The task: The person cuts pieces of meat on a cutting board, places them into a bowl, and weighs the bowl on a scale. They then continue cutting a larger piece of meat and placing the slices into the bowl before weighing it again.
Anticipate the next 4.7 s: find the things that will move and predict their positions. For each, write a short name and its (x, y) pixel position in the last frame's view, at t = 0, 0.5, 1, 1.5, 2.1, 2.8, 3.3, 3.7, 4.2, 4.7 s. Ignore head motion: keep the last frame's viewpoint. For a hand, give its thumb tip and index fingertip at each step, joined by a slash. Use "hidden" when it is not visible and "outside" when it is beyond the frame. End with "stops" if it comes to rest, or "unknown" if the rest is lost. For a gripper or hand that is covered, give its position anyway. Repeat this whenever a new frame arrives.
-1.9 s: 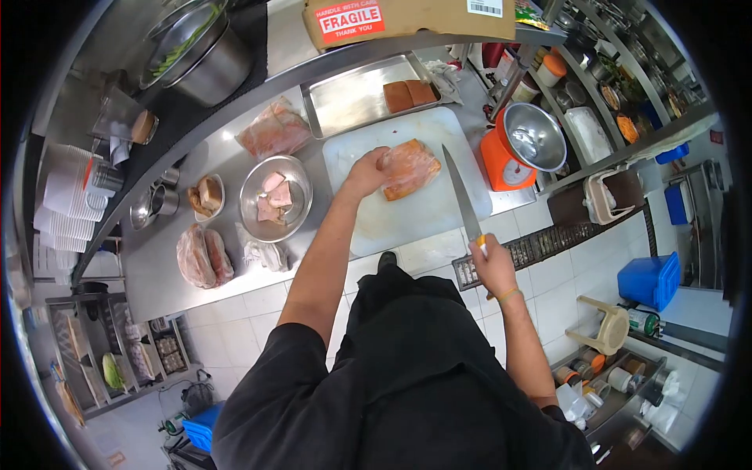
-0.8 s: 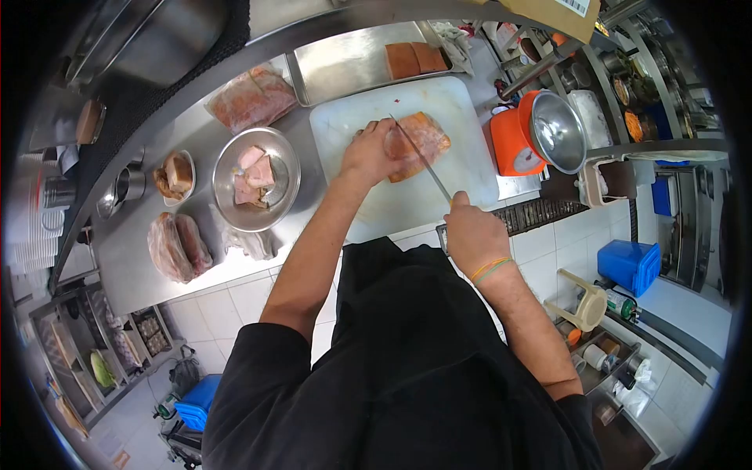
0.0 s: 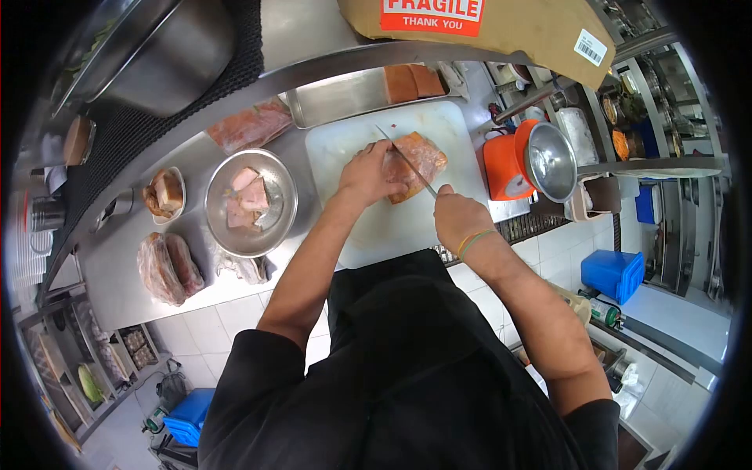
kitchen knife with yellow handle: (416, 172) (415, 172) (435, 217) (433, 215) (431, 209) (427, 204) (424, 196) (423, 195) (417, 187) (419, 194)
slab of orange-skinned meat: (414, 164) (415, 166) (428, 214) (426, 215) (430, 205) (424, 202) (421, 193) (420, 193) (422, 186) (420, 186)
clear plastic wrap: (414, 164) (414, 165) (428, 213) (425, 215) (429, 204) (423, 200) (420, 193) (420, 192) (421, 185) (420, 185)
left hand: (401, 190)/(388, 148) (402, 190)/(391, 151) (462, 180)/(469, 152) (463, 183)/(470, 157) (457, 180)/(468, 158) (455, 169)/(464, 151) (451, 166)/(463, 152) (453, 155)/(466, 140) (409, 209)/(392, 166) (409, 217)/(394, 165)
right hand: (446, 210)/(450, 203) (436, 214)/(447, 207) (459, 249)/(463, 241) (449, 247)/(459, 241) (457, 248)/(458, 239) (447, 240)/(450, 233) (447, 230)/(449, 224) (445, 229)/(445, 223) (432, 236)/(443, 229) (432, 242)/(446, 231)

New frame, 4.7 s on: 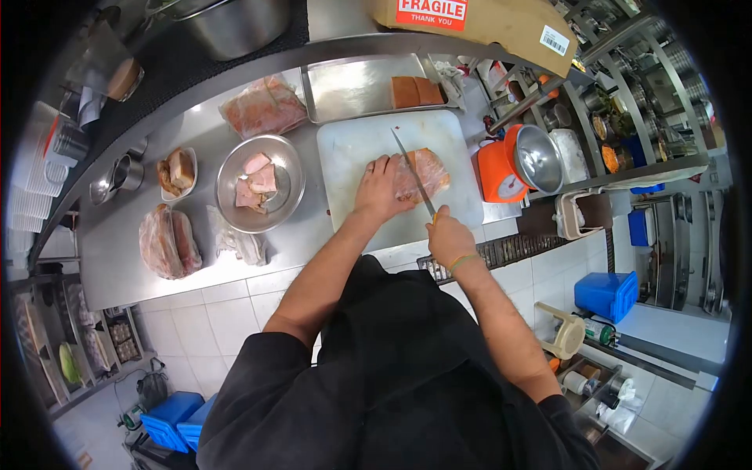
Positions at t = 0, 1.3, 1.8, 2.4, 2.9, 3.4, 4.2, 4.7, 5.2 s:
slab of orange-skinned meat: (419, 175) (412, 180) (421, 179) (422, 176) (425, 184) (426, 197) (425, 190) stops
clear plastic wrap: (419, 175) (416, 206) (419, 228) stops
left hand: (408, 206)/(396, 156) (400, 226)/(404, 223) (411, 207)/(390, 160) (407, 209)/(394, 160) (422, 176)/(407, 152) (445, 159)/(442, 141) (441, 149)/(442, 132) (435, 148)/(440, 133) (432, 145)/(436, 127)
right hand: (429, 227)/(442, 219) (443, 219)/(450, 209) (436, 226)/(449, 217) (437, 202)/(441, 192) (436, 209)/(444, 202) (445, 218)/(449, 213) (439, 213)/(444, 204) (445, 204)/(444, 198) (442, 205)/(442, 198)

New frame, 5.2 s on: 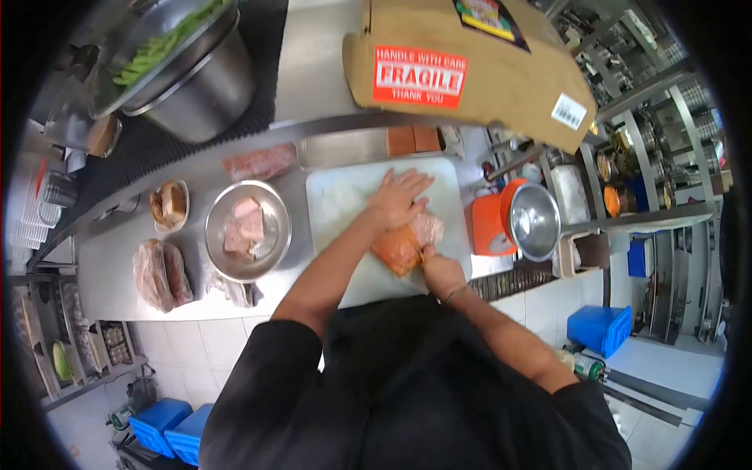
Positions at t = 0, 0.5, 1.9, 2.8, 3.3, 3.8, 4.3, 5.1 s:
kitchen knife with yellow handle: (411, 237) (409, 237) (419, 263) (426, 265) (427, 263) (427, 262) (427, 260) (407, 280)
slab of orange-skinned meat: (411, 239) (418, 231) (459, 228) stops
chunk of orange-brown meat: hidden hidden (378, 264) (546, 231) (547, 234) (545, 230) (448, 231) (379, 256)
left hand: (422, 202)/(429, 180) (417, 214)/(423, 182) (368, 261)/(377, 252) (536, 247)/(543, 214) (538, 251)/(554, 210) (536, 248)/(553, 202) (443, 253)/(444, 201) (381, 249)/(380, 238)
right hand: (429, 263)/(429, 256) (426, 263)/(434, 256) (430, 300)/(441, 289) (432, 289)/(430, 282) (435, 288)/(430, 281) (435, 289)/(431, 283) (431, 291)/(440, 278) (418, 320)/(428, 315)

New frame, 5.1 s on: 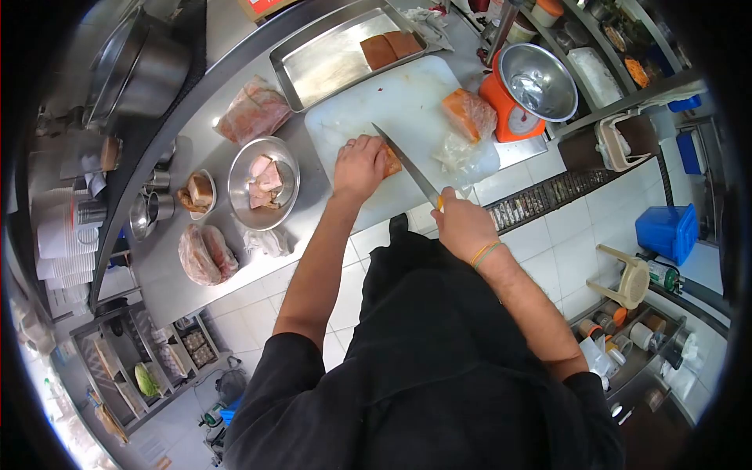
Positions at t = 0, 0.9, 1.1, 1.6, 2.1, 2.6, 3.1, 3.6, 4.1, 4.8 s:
kitchen knife with yellow handle: (415, 173) (388, 141) (388, 141) (390, 148) (399, 163) (401, 158) (406, 162) (407, 158) (410, 158) (455, 193)
chunk of orange-brown meat: (384, 160) (387, 160) (389, 161) (385, 159) (386, 161) (374, 165) (368, 163) (332, 67) (356, 64) (354, 64)
small meat trimming: hidden hidden hidden hidden (405, 148) (405, 148) (405, 148) (405, 148) (405, 148) (337, 177)
left hand: (383, 152)/(380, 142) (384, 151)/(381, 142) (385, 152)/(383, 141) (383, 147)/(379, 139) (385, 152)/(380, 145) (370, 154)/(361, 149) (374, 184)/(355, 141) (341, 52)/(327, 53) (365, 53)/(344, 53) (420, 161)/(407, 143)
right hand: (439, 214)/(450, 207) (411, 182)/(418, 177) (416, 181)/(417, 177) (414, 192)/(416, 187) (424, 202)/(426, 197) (428, 191)/(432, 184) (427, 202)/(437, 192) (426, 202)/(437, 195) (428, 202)/(438, 196) (466, 239)/(479, 231)

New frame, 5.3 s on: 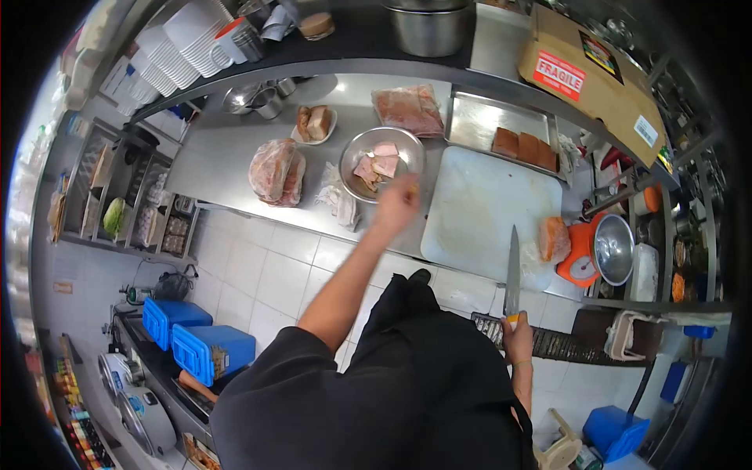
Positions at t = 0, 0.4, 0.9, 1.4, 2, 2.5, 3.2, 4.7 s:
kitchen knife with yellow handle: (512, 282) (514, 278) (521, 311) (531, 302) (531, 268) (534, 262) (525, 273) (520, 222)
slab of orange-skinned meat: (553, 240) (553, 240) (556, 250) (511, 245) (508, 237) (508, 237) (510, 239) (517, 233)
clear plastic wrap: (536, 263) (536, 263) (536, 263) (539, 253) (523, 205) (322, 172) (323, 178) (323, 178)
left hand: (414, 193)/(415, 178) (432, 182)/(432, 161) (552, 255)/(573, 246) (502, 257)/(525, 233) (521, 198)/(518, 191) (328, 180)/(304, 157) (508, 234)/(511, 217) (520, 228)/(523, 218)
right hand: (504, 319)/(516, 320) (506, 319)/(519, 320) (507, 345)/(505, 355) (520, 328)/(523, 335) (521, 306)/(527, 310) (524, 303)/(532, 310) (510, 311)/(520, 317) (519, 271)/(523, 268)

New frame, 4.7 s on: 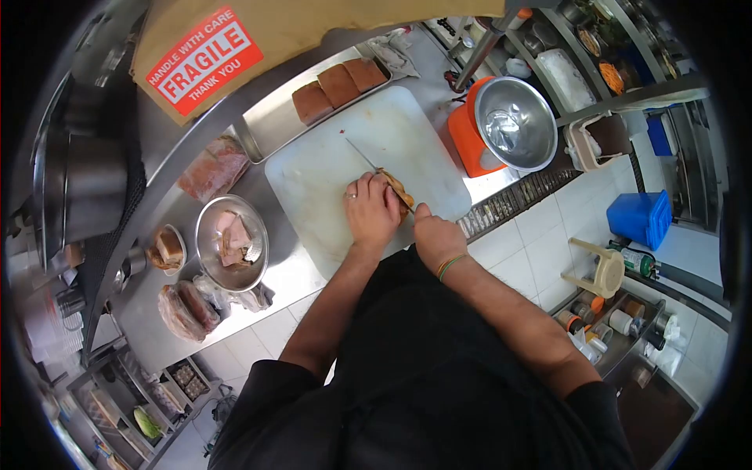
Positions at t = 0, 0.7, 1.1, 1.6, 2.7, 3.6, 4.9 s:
kitchen knife with yellow handle: (385, 179) (385, 180) (419, 185) (452, 210) (435, 181) (449, 188) (444, 214)
slab of orange-skinned meat: (391, 192) (392, 205) (369, 227) (350, 207) (392, 173) (509, 116) (377, 209)
thin meat slice: (398, 187) (398, 187) (398, 187) (397, 178) (238, 246) stops
left hand: (388, 189)/(383, 178) (386, 200)/(379, 190) (375, 204)/(363, 184) (411, 196)/(397, 169) (402, 215)/(393, 164) (521, 149)/(510, 104) (390, 230)/(376, 201)
right hand: (424, 228)/(426, 221) (418, 218)/(418, 211) (437, 238)/(450, 226) (458, 256)/(472, 248) (450, 228)/(459, 216) (462, 225)/(459, 218) (454, 255)/(463, 246)

